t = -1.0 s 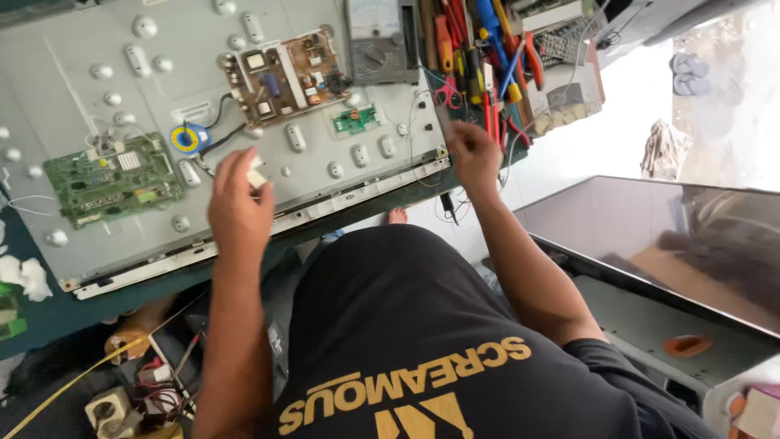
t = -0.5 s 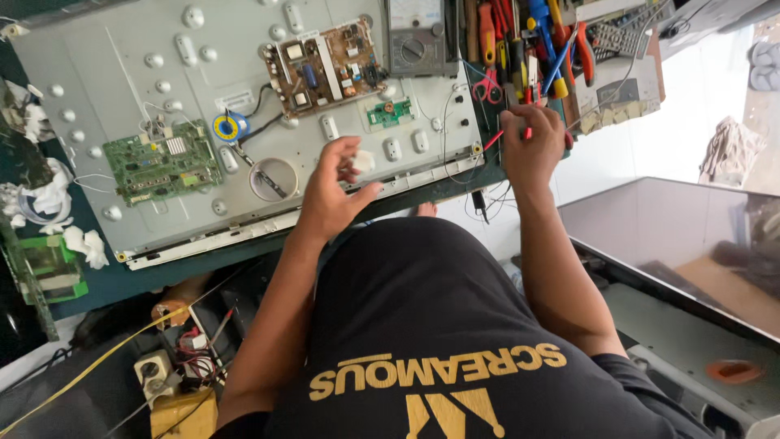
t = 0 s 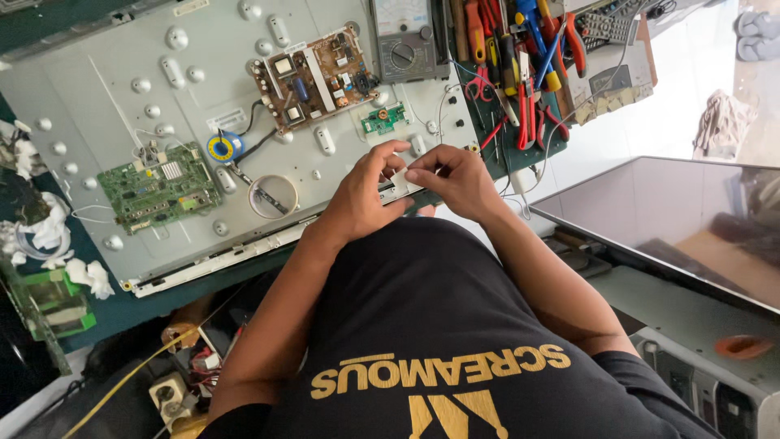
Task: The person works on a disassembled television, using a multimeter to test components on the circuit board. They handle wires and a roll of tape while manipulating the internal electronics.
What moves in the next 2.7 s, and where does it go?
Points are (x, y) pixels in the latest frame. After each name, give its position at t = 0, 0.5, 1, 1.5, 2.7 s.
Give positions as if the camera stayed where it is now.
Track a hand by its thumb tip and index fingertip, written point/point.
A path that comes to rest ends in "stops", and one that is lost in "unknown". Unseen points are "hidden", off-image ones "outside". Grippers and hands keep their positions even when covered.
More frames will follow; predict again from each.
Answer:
thin black wire: (440, 119) (440, 119) (435, 145) (436, 143) (438, 152)
left hand: (410, 203)/(405, 145) (383, 152)/(384, 124) (393, 123)/(395, 111) (392, 123)/(403, 110) (396, 119)/(392, 123)
right hand: (408, 178)/(414, 171) (482, 116)/(476, 119) (423, 100)/(425, 101) (423, 102)/(426, 105) (413, 105)/(417, 109)

